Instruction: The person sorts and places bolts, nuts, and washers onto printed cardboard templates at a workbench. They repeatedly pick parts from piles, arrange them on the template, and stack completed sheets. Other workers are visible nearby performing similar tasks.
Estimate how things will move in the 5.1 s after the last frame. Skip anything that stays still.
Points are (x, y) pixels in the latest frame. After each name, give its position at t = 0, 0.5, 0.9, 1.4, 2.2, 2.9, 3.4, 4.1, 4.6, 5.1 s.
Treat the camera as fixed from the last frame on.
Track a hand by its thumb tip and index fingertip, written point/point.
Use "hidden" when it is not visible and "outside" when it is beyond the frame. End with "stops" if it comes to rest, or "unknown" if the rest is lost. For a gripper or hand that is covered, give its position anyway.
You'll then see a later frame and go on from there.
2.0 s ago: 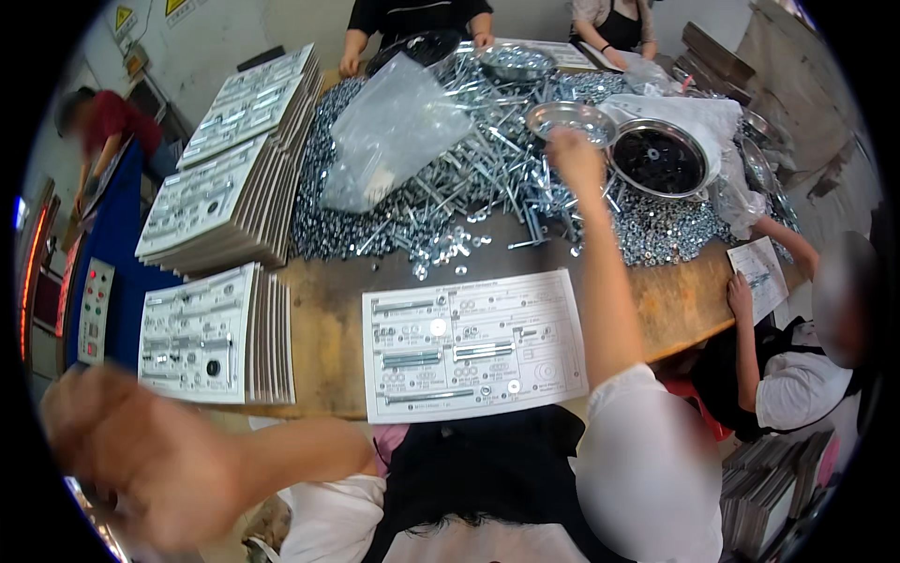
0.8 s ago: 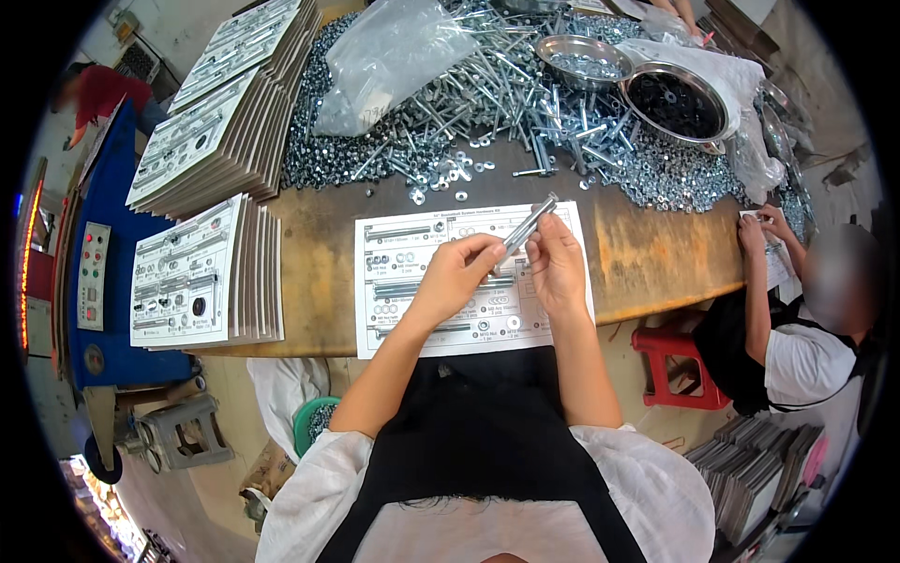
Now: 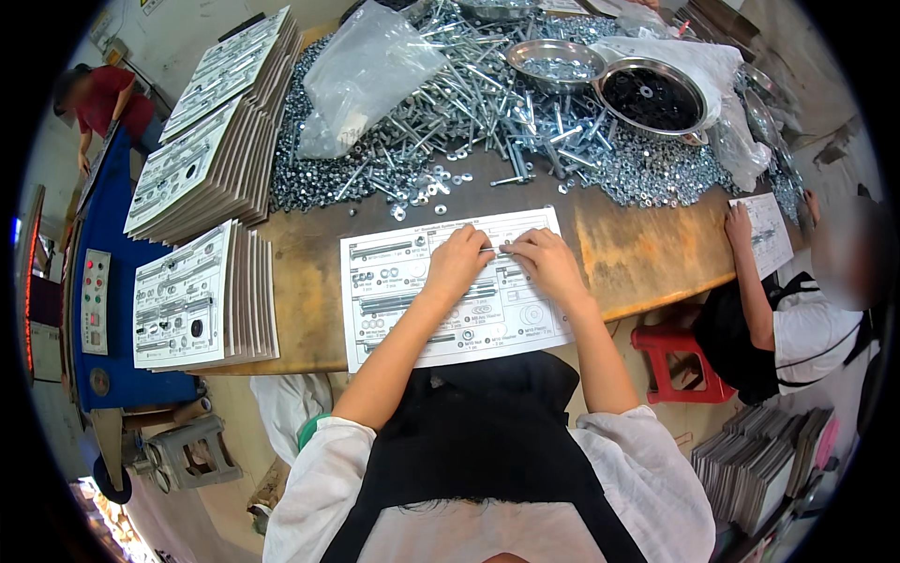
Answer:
long steel bolt: hidden hidden hidden (495, 147) (496, 232) (503, 230) (497, 231) (490, 231) stops
short thick steel bolt: (510, 180) (510, 180) (510, 180) (510, 180) (510, 180) (511, 183) (516, 226) (544, 295) (539, 290) (531, 292)
short thin steel bolt: hidden hidden hidden hidden hidden hidden (531, 211) (559, 313) stops
left hand: (492, 254)/(486, 248) (483, 261)/(485, 256) (481, 175)/(481, 157) (491, 143)/(475, 139) (456, 239)/(463, 233) (482, 234)/(487, 227) (488, 232)/(510, 205) (532, 304)/(536, 289) (534, 303)/(538, 283) (444, 300)/(450, 288)
right hand: (521, 255)/(509, 245) (520, 257)/(511, 249) (508, 170)/(504, 156) (501, 149)/(509, 141) (540, 231)/(534, 225) (518, 184)/(518, 174) (539, 213)/(527, 209) (554, 318)/(564, 307) (590, 262)/(594, 255) (636, 113)/(649, 104)

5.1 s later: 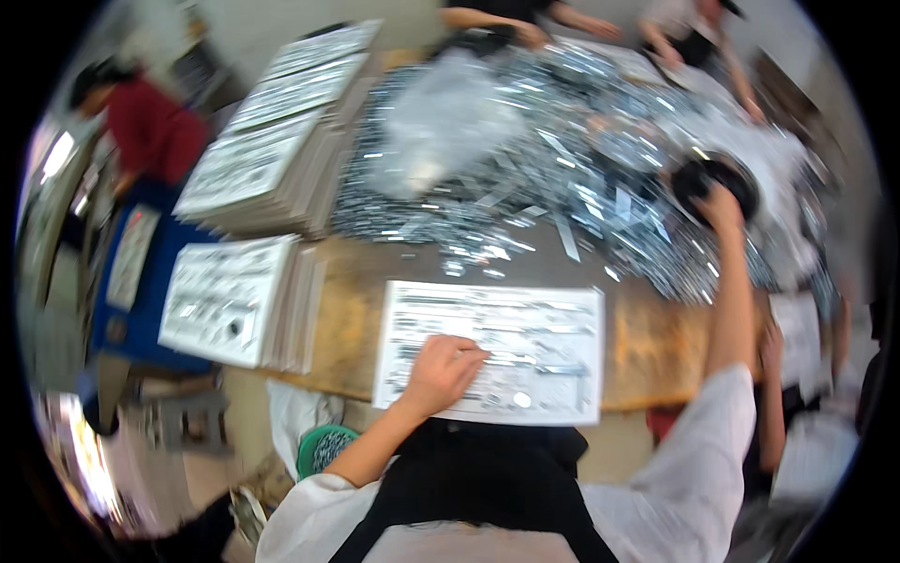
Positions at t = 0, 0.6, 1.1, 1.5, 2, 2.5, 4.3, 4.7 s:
black plastic washer: hidden hidden hidden (540, 303) (534, 374) (553, 392) hidden hidden
left hand: (478, 364)/(486, 355) (464, 346)/(463, 341) (449, 360)/(451, 349) (509, 328)/(512, 302) (504, 355)/(511, 340) (442, 355)/(451, 350) (400, 260)/(399, 251) (397, 258)/(397, 251)
right hand: (695, 199)/(709, 190) (710, 195)/(712, 177) (714, 177)/(719, 173) (554, 287)/(550, 290) (551, 370)/(551, 360) (566, 385)/(573, 380) (495, 300)/(495, 289) (502, 311)/(504, 301)

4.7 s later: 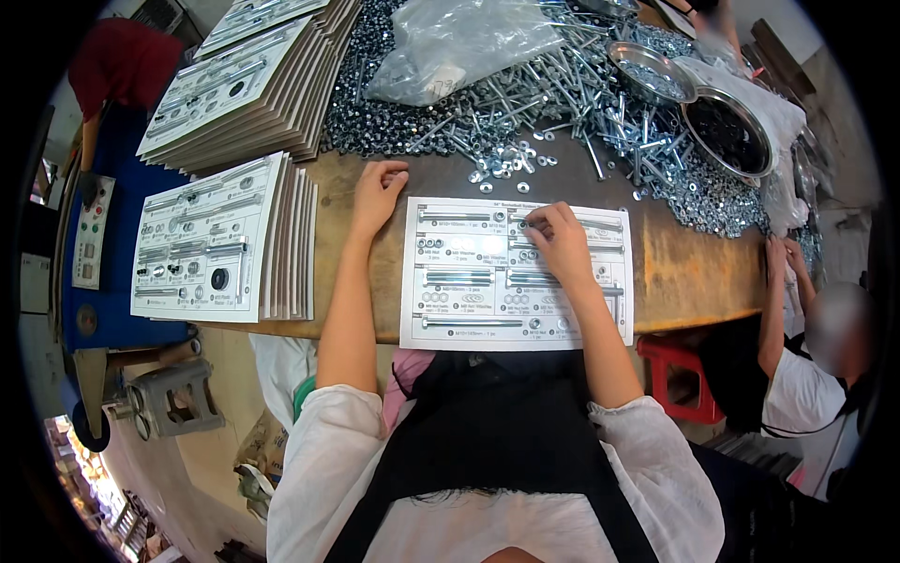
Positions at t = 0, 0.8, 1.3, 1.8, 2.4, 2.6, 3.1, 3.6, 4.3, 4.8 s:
steel hex nut: hidden (403, 169) (400, 174) (424, 300) (434, 296) stops
steel hex nut: hidden (519, 142) (517, 134) (441, 298) stops
steel hex nut: hidden hidden hidden hidden hidden (394, 153) (404, 177) (405, 186) (512, 298) (515, 299)
steel hex nut: hidden hidden hidden hidden hidden (441, 146) (421, 176) (529, 220) (524, 297) (524, 300)
left hand: (403, 176)/(402, 169) (400, 174)/(403, 169) (405, 181)/(403, 175) (426, 306)/(426, 293) (399, 179)/(395, 166) (401, 155)/(391, 148) (410, 180)/(404, 175) (402, 189)/(395, 180) (506, 307)/(510, 295) (498, 261)/(494, 254)
right hand: (530, 229)/(532, 219) (514, 146)/(520, 140) (516, 134)/(521, 131) (449, 305)/(450, 293) (446, 167)/(448, 158) (444, 158)/(449, 149) (430, 181)/(428, 174) (534, 227)/(535, 215) (528, 304)/(529, 291) (541, 246)/(540, 235)

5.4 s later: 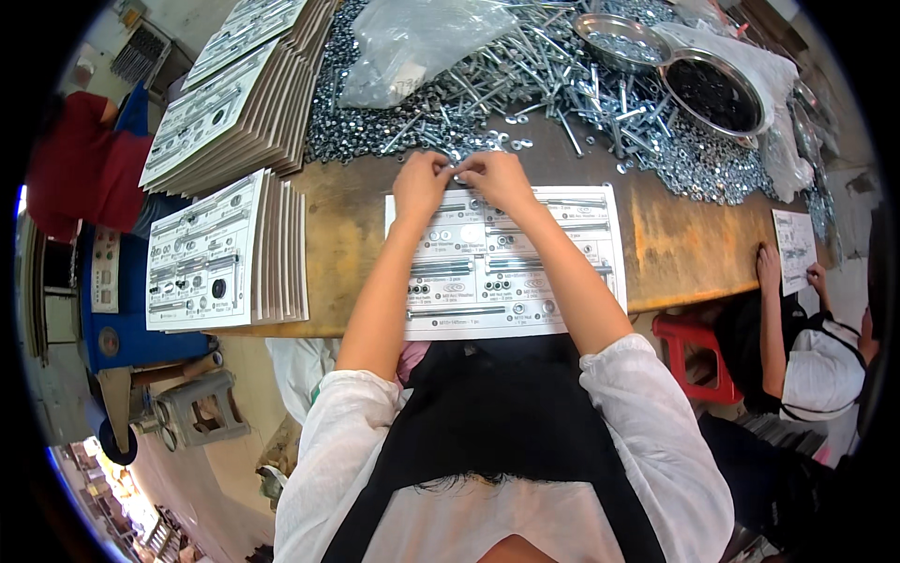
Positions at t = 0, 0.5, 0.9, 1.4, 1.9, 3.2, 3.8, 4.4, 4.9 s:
long steel bolt: (554, 201) (554, 201) (554, 201) (554, 201) (587, 201) hidden (554, 201) stops
small steel washers: (453, 170) (492, 171) (501, 184) (552, 210) hidden hidden hidden hidden hidden
steel flat washers: hidden hidden hidden hidden hidden hidden (474, 168) (458, 172) (510, 269)
left hand: (448, 170)/(441, 165) (485, 178)/(483, 175) (495, 191)/(494, 173) (560, 220)/(559, 205) (578, 216)/(581, 201) (454, 164)/(449, 162) (444, 165)/(440, 166) (460, 180)/(450, 178) (500, 275)/(496, 261)
right hand: (467, 176)/(466, 171) (495, 170)/(490, 164) (504, 189)/(514, 179) (602, 205)/(601, 189) (599, 207)/(601, 195) (485, 177)/(492, 168) (476, 171)/(477, 164) (474, 172)/(466, 166) (511, 262)/(505, 269)

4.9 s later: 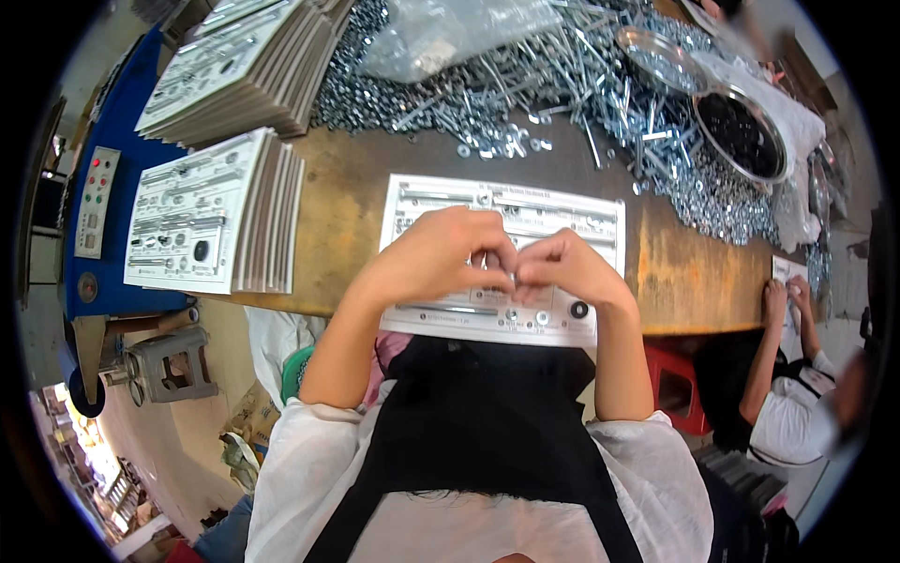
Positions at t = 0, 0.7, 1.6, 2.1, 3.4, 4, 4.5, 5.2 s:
steel flat washers: (513, 274) (529, 290) stops
steel flat washers: hidden hidden (488, 150) (496, 152) (480, 168) (452, 280) stops
left hand: (503, 279)/(501, 264) (526, 306)/(537, 286) (485, 156)/(477, 148) (481, 164)/(481, 151) (470, 181)/(465, 159) (451, 285)/(456, 269) (384, 276)/(378, 268) (378, 309)/(380, 291)
right hand: (515, 267)/(506, 272) (593, 283)/(574, 262) (508, 156)/(504, 149) (509, 164)/(511, 157) (490, 172)/(485, 166) (540, 209)/(524, 195) (620, 255)/(622, 238) (631, 250)/(626, 245)

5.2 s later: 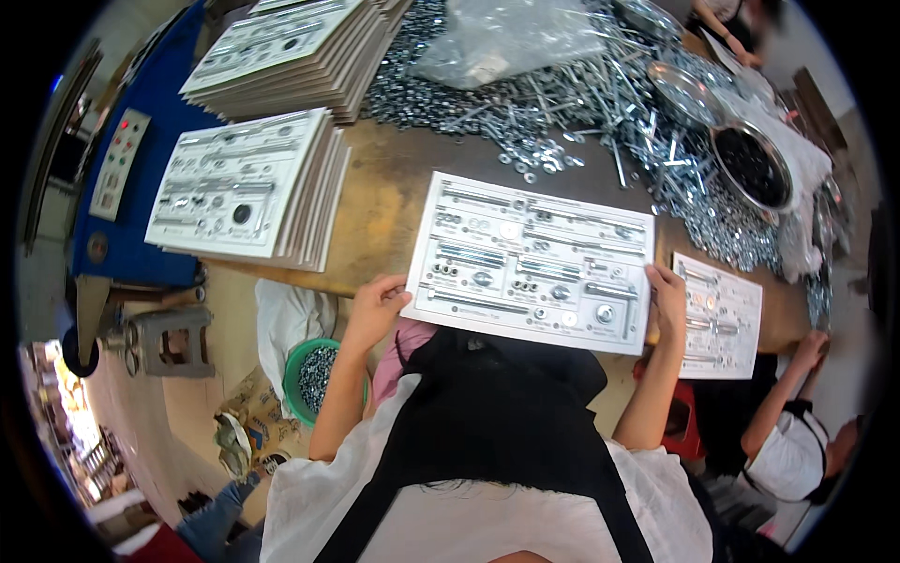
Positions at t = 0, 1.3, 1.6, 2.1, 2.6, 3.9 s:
printed cardboard template: (532, 262) (236, 181) (239, 177) (230, 171) stops
printed cardboard template: (719, 318) (719, 318) (719, 318) (719, 318) (686, 316) (518, 266)
left hand: (406, 299)/(409, 283) (147, 218)/(155, 206) (152, 219)/(160, 207) (115, 251)/(116, 237) (266, 215)/(272, 217) (371, 244)/(378, 235)
right hand: (647, 266)/(641, 262) (313, 142)/(319, 143) (317, 147)/(320, 147) (693, 229)/(690, 214) (743, 350)/(749, 331) (623, 315)/(628, 289)

